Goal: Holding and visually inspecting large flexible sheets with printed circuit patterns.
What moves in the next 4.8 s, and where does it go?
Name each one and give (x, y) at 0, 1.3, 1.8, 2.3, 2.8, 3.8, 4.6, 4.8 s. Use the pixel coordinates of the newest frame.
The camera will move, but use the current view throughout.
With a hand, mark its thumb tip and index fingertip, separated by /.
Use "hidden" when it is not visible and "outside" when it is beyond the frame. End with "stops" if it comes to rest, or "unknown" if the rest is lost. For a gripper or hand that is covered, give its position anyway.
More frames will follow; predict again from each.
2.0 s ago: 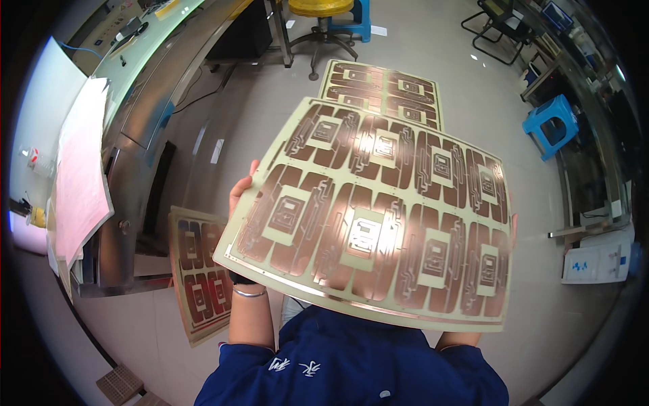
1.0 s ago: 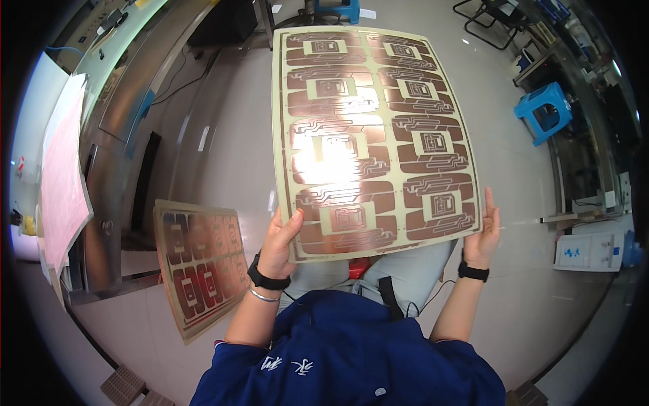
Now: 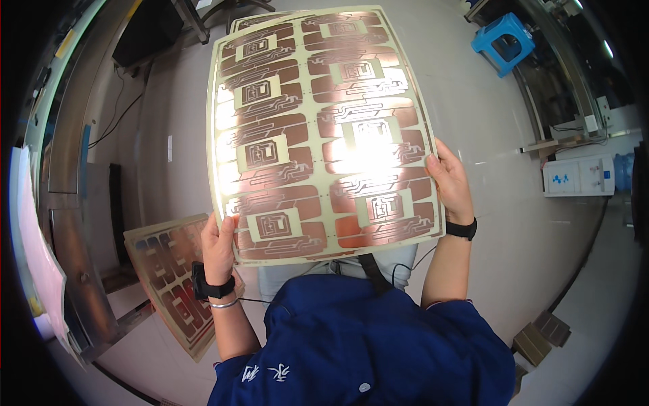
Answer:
copper-patterned circuit sheet: (311, 114) (294, 131) (304, 149) (304, 154) (310, 155) (297, 160) (311, 161) (311, 163)
left hand: (228, 217)/(236, 207) (201, 215)/(203, 204) (186, 215)/(194, 204) (192, 212)/(200, 208) (194, 212)/(201, 212) (185, 213)/(195, 198) (199, 209)/(206, 200) (204, 209)/(211, 200)
right hand: (429, 156)/(418, 135) (492, 145)/(481, 126) (462, 147)/(449, 134) (462, 154)/(451, 142) (464, 152)/(453, 146) (457, 149)/(446, 152) (445, 156)/(436, 151) (441, 159)/(434, 153)

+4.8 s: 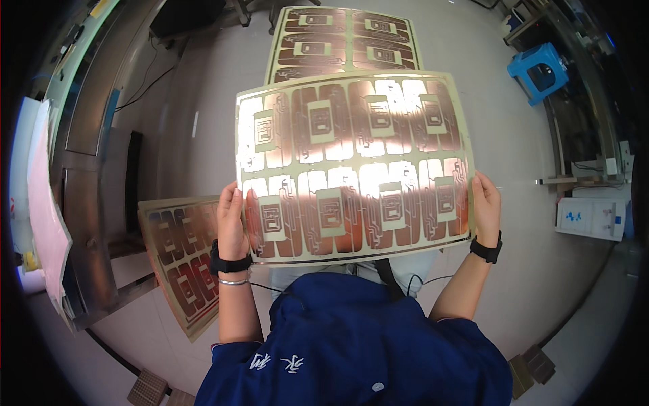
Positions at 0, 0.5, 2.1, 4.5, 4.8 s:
copper-patterned circuit sheet: (354, 162) (357, 165) (355, 163) (351, 50) (357, 75)
left hand: (238, 191)/(245, 183) (243, 188)/(248, 183) (229, 186)/(238, 191) (286, 193)/(297, 168) (269, 193)/(275, 171)
right hand: (475, 179)/(468, 171) (481, 186)/(471, 178) (487, 186)/(480, 193) (465, 175)/(455, 154) (504, 169)/(488, 152)

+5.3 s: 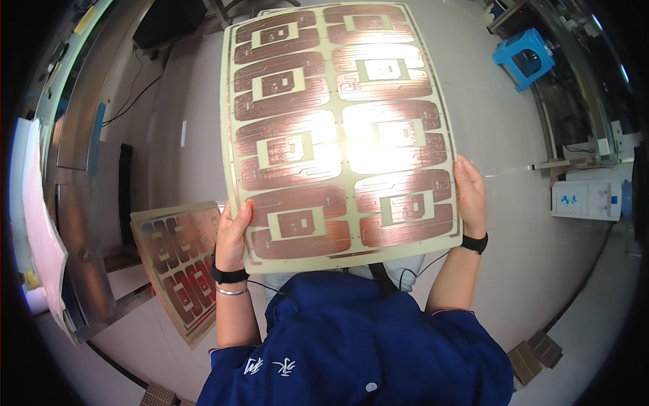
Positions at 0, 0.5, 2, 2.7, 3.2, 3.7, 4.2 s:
copper-patterned circuit sheet: (337, 107) (346, 107) (383, 94) (358, 95) (341, 109) (340, 107) (328, 117)
left hand: (246, 205)/(250, 189) (245, 203)/(249, 189) (203, 201)/(230, 179) (227, 204)/(235, 181) (213, 199)/(220, 183) (216, 200)/(222, 186) (226, 201)/(227, 187)
right hand: (458, 163)/(441, 154) (455, 163)/(437, 156) (454, 164)/(444, 142) (498, 152)/(490, 129) (502, 165)/(503, 143) (499, 158)/(496, 137) (490, 157)/(487, 140)

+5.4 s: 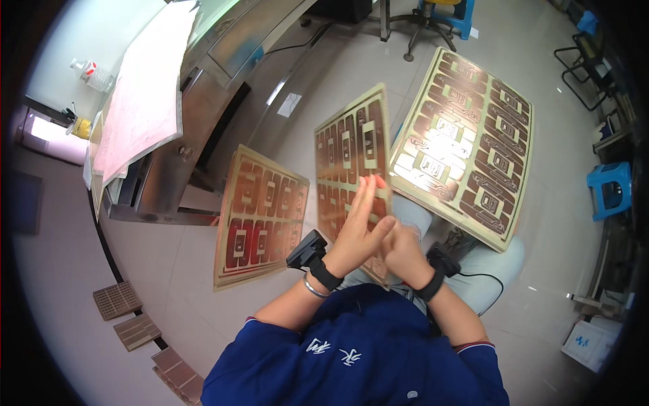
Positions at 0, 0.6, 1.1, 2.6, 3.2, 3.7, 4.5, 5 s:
copper-patterned circuit sheet: (351, 183) (307, 214) (292, 219) stops
left hand: (394, 223)/(374, 180) (272, 214)/(270, 203) (286, 192)/(286, 176) (394, 163)/(406, 154) (358, 157)/(363, 146) (390, 175)/(383, 152) (375, 162)/(377, 158) (377, 166)/(376, 163)
right hand: (380, 233)/(383, 229) (374, 256)/(364, 231) (450, 238)/(449, 216) (380, 299)/(371, 303) (389, 275)/(374, 274) (516, 239)/(524, 226) (504, 237)/(512, 222) (503, 238)/(509, 224)

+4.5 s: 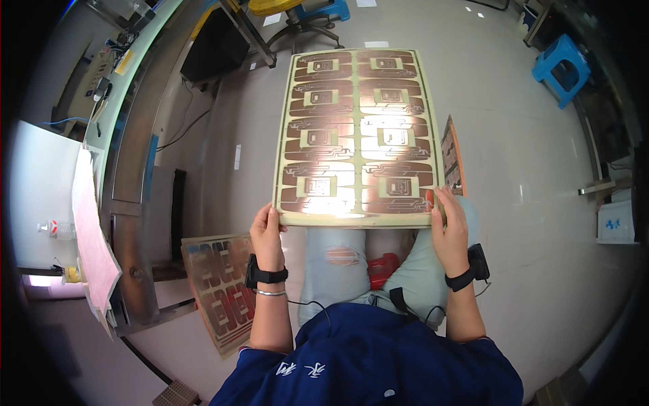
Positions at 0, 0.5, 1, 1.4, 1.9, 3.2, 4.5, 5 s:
copper-patterned circuit sheet: (357, 122) (355, 124) (360, 122) (399, 129) (420, 132) (370, 175) (368, 214) (396, 214)
left hand: (273, 210)/(277, 203) (273, 215)/(274, 211) (277, 217)/(277, 197) (289, 247)/(286, 220) (267, 233)/(276, 209) (267, 230)/(274, 222) (228, 234)/(231, 223) (257, 235)/(243, 214)
right hand: (438, 211)/(440, 191) (438, 213)/(437, 195) (467, 202)/(464, 185) (501, 209)/(490, 191) (487, 209)/(484, 186) (527, 217)/(526, 197) (524, 222)/(520, 206) (522, 179)/(517, 158)

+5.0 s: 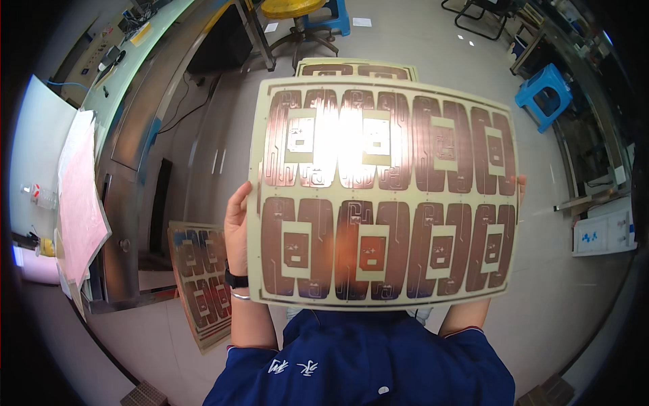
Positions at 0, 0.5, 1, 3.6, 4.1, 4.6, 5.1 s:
copper-patterned circuit sheet: (396, 195) (407, 194) (397, 197) (385, 134) (376, 157) (377, 176) (374, 199)
left hand: (262, 206)/(251, 184) (266, 212)/(268, 192) (270, 217)/(274, 201) (312, 224)/(319, 203) (268, 211)/(274, 197) (247, 212)/(255, 197) (241, 203)/(237, 185)
right hand: (503, 172)/(499, 156) (502, 201)/(496, 183) (516, 195)/(512, 173) (481, 209)/(472, 190) (529, 202)/(522, 183) (525, 195)/(512, 182) (530, 170)/(529, 156)

